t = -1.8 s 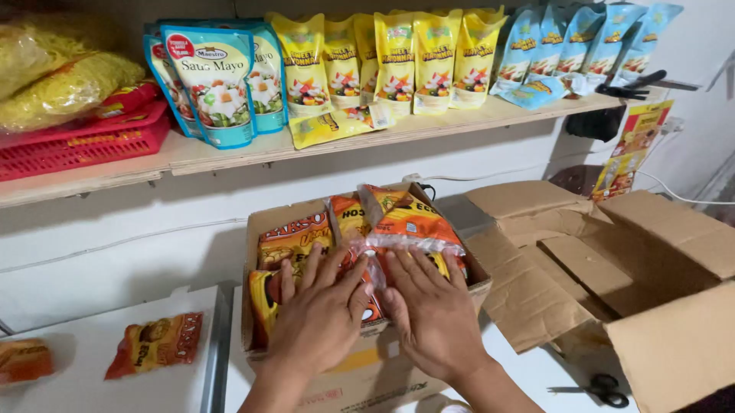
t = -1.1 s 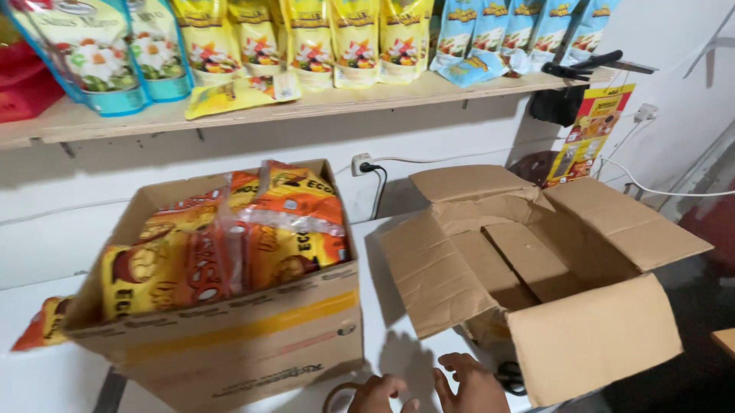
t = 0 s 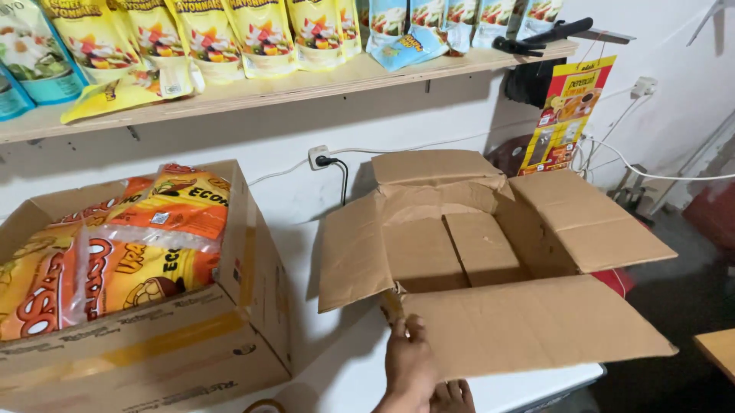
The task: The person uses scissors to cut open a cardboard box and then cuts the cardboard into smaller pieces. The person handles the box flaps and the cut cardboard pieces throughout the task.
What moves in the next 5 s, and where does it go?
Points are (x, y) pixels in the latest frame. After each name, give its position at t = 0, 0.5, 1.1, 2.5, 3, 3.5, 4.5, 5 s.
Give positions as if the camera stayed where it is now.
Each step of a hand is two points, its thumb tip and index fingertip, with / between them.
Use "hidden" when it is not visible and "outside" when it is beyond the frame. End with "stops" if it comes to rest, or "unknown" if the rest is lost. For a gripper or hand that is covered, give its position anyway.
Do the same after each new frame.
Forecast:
empty brown cardboard box with blue print: (471, 258) (469, 246) (526, 237) (367, 371) outside (141, 394) (400, 202) (502, 301)
black-handled scissors: hidden hidden (538, 335) (530, 221) (425, 244) (317, 269) hidden hidden
left hand: (422, 318)/(413, 313) (449, 337)/(445, 291) (368, 211)/(366, 212) outside/(17, 252) outside outside (49, 20)/(122, 11) (310, 171)/(339, 210)
right hand: (423, 395)/(427, 380) (443, 380)/(445, 378) (513, 303)/(534, 302) (561, 219)/(565, 247) unknown

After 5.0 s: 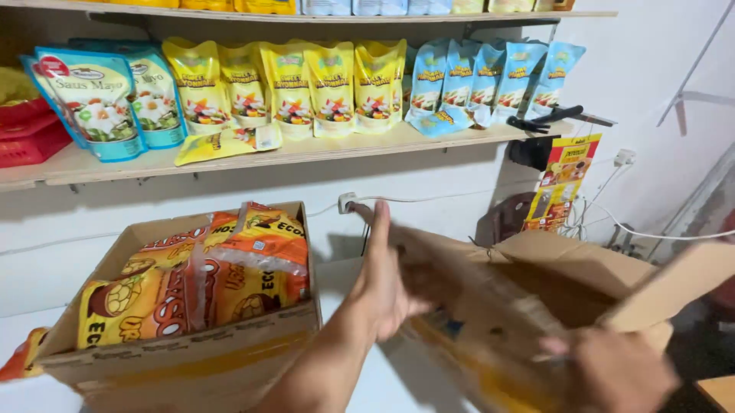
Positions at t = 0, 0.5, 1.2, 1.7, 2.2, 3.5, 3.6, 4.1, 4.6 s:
empty brown cardboard box with blue print: (534, 315) (499, 350) (494, 354) (495, 355) (486, 348) (493, 342) (493, 336) stops
black-handled scissors: hidden outside outside outside outside outside (445, 412) (436, 394) (428, 396)
left hand: (390, 212)/(394, 245) (366, 364)/(367, 358) (348, 365)/(345, 380) (393, 384)/(394, 399) (381, 383)/(376, 387) (388, 385)/(382, 378) (389, 378)/(390, 373) (384, 382)/(399, 377) (378, 396)/(402, 392)
right hand: (564, 357)/(586, 348) (467, 408)/outside outside outside outside outside (445, 407)/outside (432, 382)/outside (415, 379)/(427, 412)

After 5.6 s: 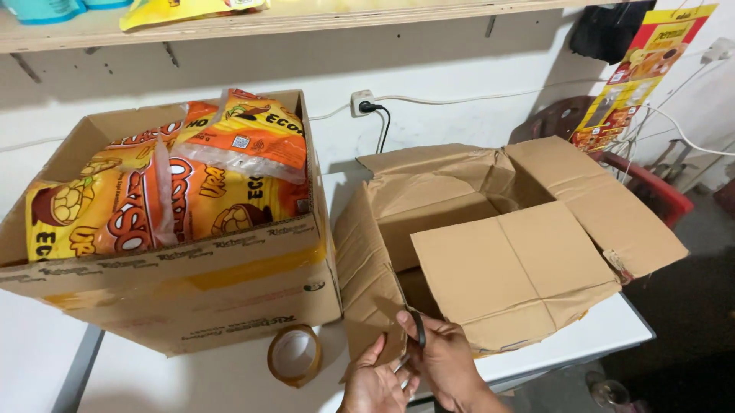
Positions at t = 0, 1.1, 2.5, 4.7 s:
empty brown cardboard box with blue print: (482, 252) (488, 263) (478, 252) (478, 272)
black-handled scissors: (413, 325) (397, 311) (436, 307) (445, 303)
left hand: (379, 335)/(402, 334) (382, 336)/(363, 296) (417, 382)/(404, 358) (352, 383)/(358, 357)
right hand: (403, 311)/(407, 338) (373, 308)/(381, 318) (423, 298)/(449, 328) (433, 319)/(436, 342)

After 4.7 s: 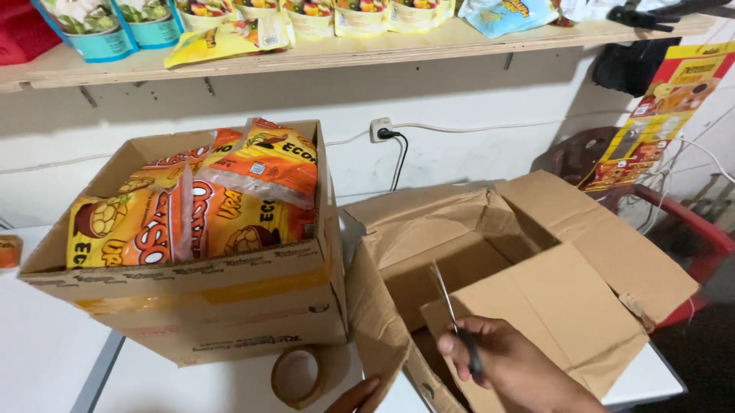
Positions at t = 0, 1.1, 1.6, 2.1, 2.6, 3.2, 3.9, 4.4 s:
empty brown cardboard box with blue print: (500, 298) (502, 278) (533, 272) (526, 257) (508, 245) (511, 255) (517, 254) (496, 269)
black-handled scissors: (456, 327) (567, 321) (605, 336) (594, 346) (660, 341) (622, 366) (634, 360) (610, 361)
left hand: (365, 401)/(373, 376) (403, 254)/(393, 269) (525, 371)/(506, 358) (513, 344)/(499, 327) (573, 319)/(552, 313) (619, 329)/(608, 318) (627, 329)/(612, 322) (702, 340)/(694, 321)
right hand: (442, 343)/(445, 367) (565, 354)/(580, 313) (576, 344)/(614, 330) (566, 334)/(608, 320) (628, 334)/(632, 335) (607, 366)/(601, 360) (624, 370)/(629, 360) (607, 383)/(622, 380)

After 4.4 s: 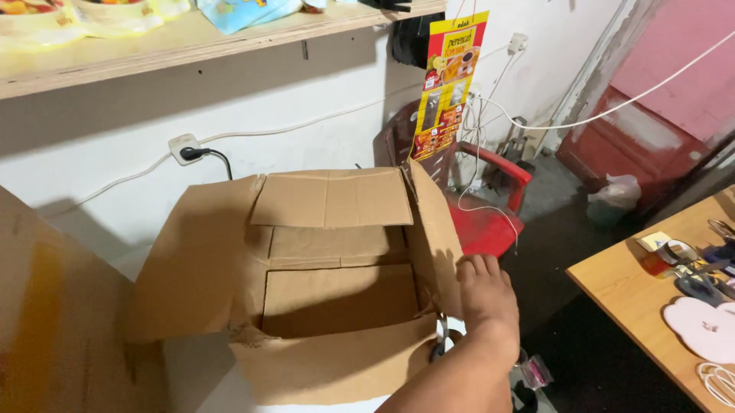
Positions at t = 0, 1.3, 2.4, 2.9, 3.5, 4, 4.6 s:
empty brown cardboard box with blue print: (327, 281) (339, 275) (359, 267) (358, 259) (346, 253) (351, 263) (352, 264)
black-handled scissors: (443, 335) hidden (473, 299) (473, 304) (464, 304) (465, 286) (467, 271)
left hand: (498, 295)/(491, 277) (484, 266)/(476, 272) (466, 215)/(503, 191) (512, 221)/(560, 217) (509, 223)/(525, 211) (508, 216)/(483, 187) (512, 186)/(490, 165)
right hand: (443, 359)/(456, 348) (469, 327)/(480, 329) (476, 309)/(484, 298) (477, 306)/(477, 296) (472, 311)/(475, 296) (469, 294)/(476, 275) (467, 279)/(479, 266)

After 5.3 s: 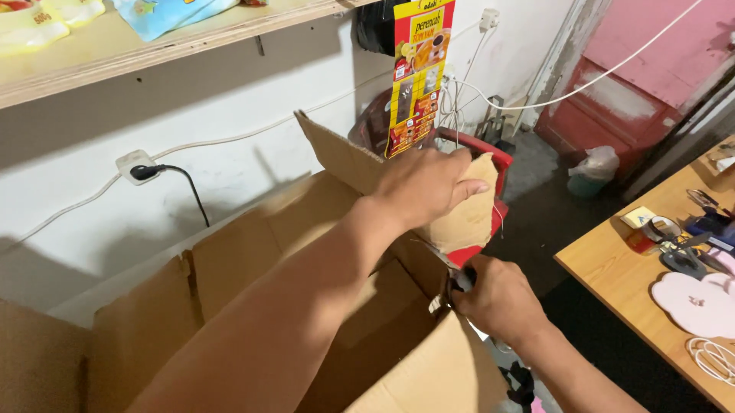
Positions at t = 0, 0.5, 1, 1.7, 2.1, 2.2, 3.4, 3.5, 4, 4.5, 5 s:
empty brown cardboard box with blue print: (327, 293) (313, 305) (296, 303) (279, 328) stops
black-handled scissors: (457, 279) (452, 291) (476, 289) (453, 312) (433, 316) (436, 313) (425, 309) (426, 312) (419, 298) (442, 319) (434, 310)
left hand: (485, 186)/(457, 173) (454, 203)/(420, 195) (376, 251)/(335, 228) (321, 304)/(325, 309) (331, 310)/(332, 319) (333, 311)/(332, 318) (343, 326)/(344, 327) (345, 329)/(346, 329) (348, 330)/(351, 329) (341, 320)/(341, 319) (347, 327)/(344, 326)
right hand: (455, 291)/(465, 280) (454, 303)/(463, 286) (488, 272)/(471, 313) (452, 305)/(457, 344) (417, 307)/(419, 329) (417, 304)/(416, 325) (400, 301)/(414, 330) (401, 297)/(408, 321) (391, 286)/(412, 303) (424, 316)/(429, 325) (408, 308)/(418, 319)

